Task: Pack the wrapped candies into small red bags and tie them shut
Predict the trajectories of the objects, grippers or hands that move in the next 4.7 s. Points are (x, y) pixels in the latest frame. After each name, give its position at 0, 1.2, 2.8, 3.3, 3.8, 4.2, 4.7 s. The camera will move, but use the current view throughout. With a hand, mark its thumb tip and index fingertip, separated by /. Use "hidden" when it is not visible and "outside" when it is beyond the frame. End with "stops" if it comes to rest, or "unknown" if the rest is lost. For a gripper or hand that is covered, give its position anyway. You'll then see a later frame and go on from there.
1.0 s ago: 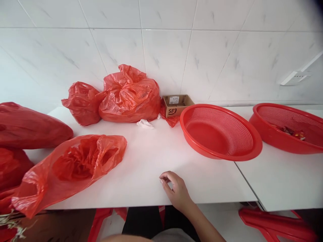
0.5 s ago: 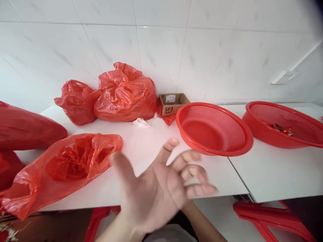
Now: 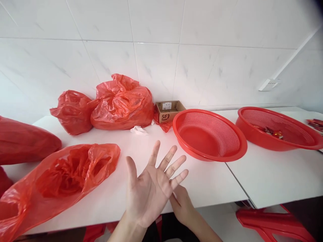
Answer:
red plastic colander basket: (209, 135) (234, 126) (277, 124) stops
red plastic colander basket: (278, 129) (322, 104) (207, 134) stops
open red plastic bag of spare bags: (63, 182) (63, 182) (62, 178) (83, 167) (101, 156) stops
small red plastic bag: hidden hidden hidden hidden hidden (144, 179) (157, 188)
red and yellow wrapped candy: hidden (307, 125) (208, 148) stops
red and white wrapped candy: hidden (295, 107) (206, 133) stops
left hand: (128, 153)/(159, 140) (201, 133)/(203, 132) (80, 177)/(80, 169) unknown

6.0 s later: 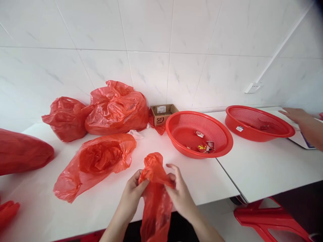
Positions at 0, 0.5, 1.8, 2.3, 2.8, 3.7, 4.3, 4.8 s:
small red plastic bag: (155, 198) (162, 196) (168, 190) (174, 193) (181, 197) (172, 187) (173, 190) (175, 194)
red and yellow wrapped candy: (202, 148) (202, 148) (202, 148) (195, 159) (181, 182) (174, 186) (175, 189) (176, 192)
red wrapped candy: hidden hidden hidden hidden (206, 144) (196, 143) (192, 143) (177, 168)
left hand: (150, 175)/(150, 175) (138, 190)/(133, 174) (145, 179)/(143, 171) unknown
right hand: (165, 181)/(167, 166) (184, 174)/(183, 161) (190, 188)/(176, 176) (204, 153)/(202, 147) (192, 192)/(168, 181) (197, 155)/(190, 152) (194, 149)/(189, 147) (175, 176)/(169, 168)

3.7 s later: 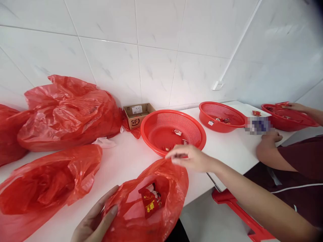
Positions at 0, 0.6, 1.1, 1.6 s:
small red plastic bag: (147, 203) (148, 209) (149, 215) (146, 210)
red and yellow wrapped candy: (150, 200) (151, 205) (151, 210) (148, 206)
red wrapped candy: (171, 147) (168, 146) (144, 190) (129, 200)
right hand: (172, 161)/(165, 158) (171, 151)/(166, 149) (147, 194)/(141, 183) (175, 150)/(171, 140)

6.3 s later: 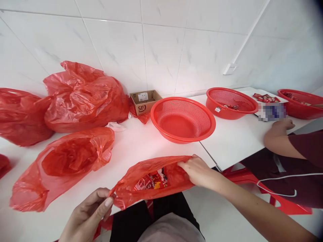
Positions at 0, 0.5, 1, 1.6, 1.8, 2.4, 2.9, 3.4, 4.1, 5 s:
small red plastic bag: (152, 180) (123, 202) (122, 196) (125, 175) (136, 169) (151, 164) (151, 168) (149, 170) (152, 174) (154, 168)
left hand: (111, 199)/(109, 199) (16, 159)/(26, 155) (142, 155)/(135, 158) (127, 133)/(134, 147) (138, 151)/(141, 155) (133, 153)/(142, 141) (130, 141)/(143, 143) (140, 141)/(139, 155) (144, 149)/(146, 160) (148, 159)/(145, 160)
right hand: (188, 172)/(181, 170) (197, 109)/(191, 107) (114, 151)/(105, 157) (138, 154)/(127, 146) (140, 129)/(129, 122) (169, 128)/(179, 138) (157, 126)/(168, 128) (150, 147)/(161, 127) (153, 150)/(143, 144) (156, 150)/(150, 146)

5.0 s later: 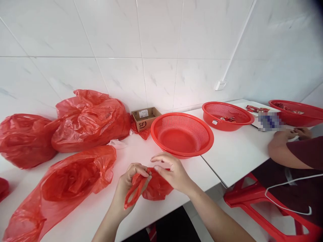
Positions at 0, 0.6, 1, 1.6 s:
small red plastic bag: (155, 186) (151, 197) (148, 204) (142, 202)
left hand: (149, 177)/(147, 178) (143, 176)/(136, 179) (145, 177)/(146, 174) (134, 172)/(136, 169)
right hand: (157, 167)/(151, 163) (150, 181)/(148, 181) (149, 176)/(148, 176) (154, 182)/(154, 184)

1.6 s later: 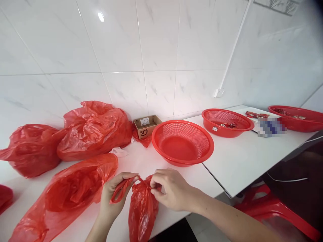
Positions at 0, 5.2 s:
red plastic colander basket: (227, 123) (248, 115)
left hand: (135, 179)/(137, 176) (160, 149)/(158, 147)
right hand: (155, 190)/(155, 192) (244, 135)/(252, 135)

